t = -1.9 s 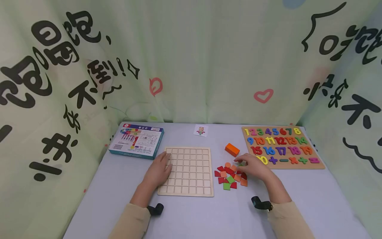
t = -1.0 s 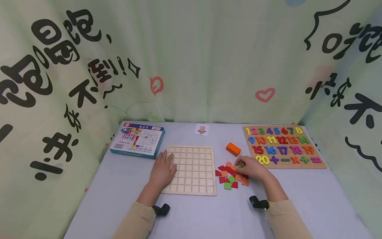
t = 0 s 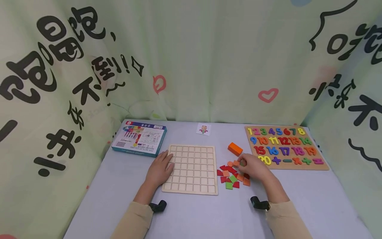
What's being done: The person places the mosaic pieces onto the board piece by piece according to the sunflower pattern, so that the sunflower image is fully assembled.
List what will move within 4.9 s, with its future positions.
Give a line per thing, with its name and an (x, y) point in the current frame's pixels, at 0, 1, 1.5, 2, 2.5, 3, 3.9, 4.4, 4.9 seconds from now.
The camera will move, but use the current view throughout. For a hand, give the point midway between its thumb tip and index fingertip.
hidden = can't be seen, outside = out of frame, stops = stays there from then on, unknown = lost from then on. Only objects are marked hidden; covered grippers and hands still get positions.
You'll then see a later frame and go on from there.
orange square tile: (236, 163) (195, 152) (191, 154) stops
right hand: (240, 164) (201, 152) (197, 153) (198, 154) (197, 153) (210, 148) (244, 169) (244, 165) (243, 165)

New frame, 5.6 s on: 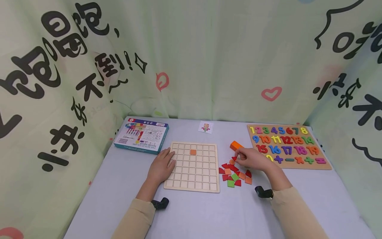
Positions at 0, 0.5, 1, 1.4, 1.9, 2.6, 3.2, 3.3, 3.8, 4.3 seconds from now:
red triangular tile: (235, 159) (213, 151) (193, 150) (188, 150) stops
right hand: (240, 160) (218, 152) (200, 150) (194, 150) (193, 151) (205, 146) (235, 160) (238, 162) (239, 167) (240, 165)

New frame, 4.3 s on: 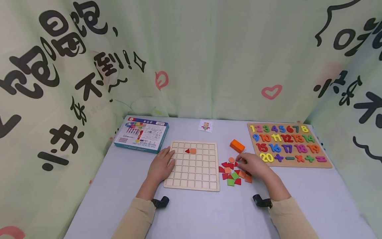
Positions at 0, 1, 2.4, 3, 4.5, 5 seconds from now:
red triangular tile: (236, 164) (237, 159) (201, 148) (199, 150) stops
right hand: (240, 163) (240, 161) (205, 150) (204, 151) (238, 158) (247, 170)

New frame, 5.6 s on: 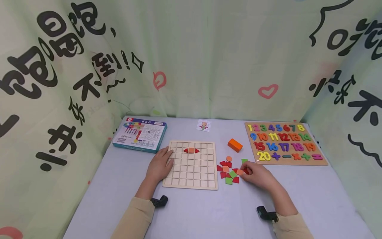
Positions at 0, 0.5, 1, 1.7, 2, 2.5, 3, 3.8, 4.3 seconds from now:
orange square tile: (240, 172) (240, 171) (236, 166) (201, 156) (190, 155) (186, 156) stops
right hand: (244, 172) (244, 171) (240, 165) (206, 156) (197, 155) (192, 154) (191, 154) (199, 152) (224, 151)

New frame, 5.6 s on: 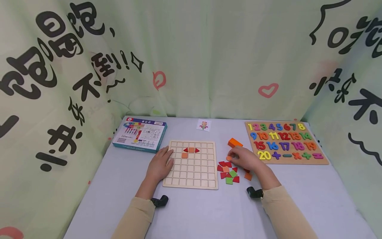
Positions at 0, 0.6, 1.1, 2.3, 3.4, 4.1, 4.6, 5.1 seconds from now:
orange round tile: (229, 158) (221, 155) (204, 153) (192, 156) stops
right hand: (232, 158) (225, 155) (209, 154) (197, 155) (214, 152) (253, 168) (253, 176) (253, 175)

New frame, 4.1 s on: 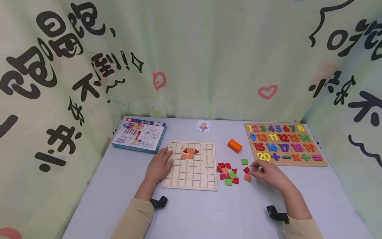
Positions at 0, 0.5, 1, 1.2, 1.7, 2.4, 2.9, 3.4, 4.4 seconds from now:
orange square tile: (248, 178) (248, 178) (248, 177) (248, 177) (246, 174) (215, 160) (201, 157) (197, 157) (197, 157)
right hand: (252, 170) (253, 177) (253, 177) (253, 176) (251, 173) (221, 160) (207, 157) (204, 156) (209, 153)

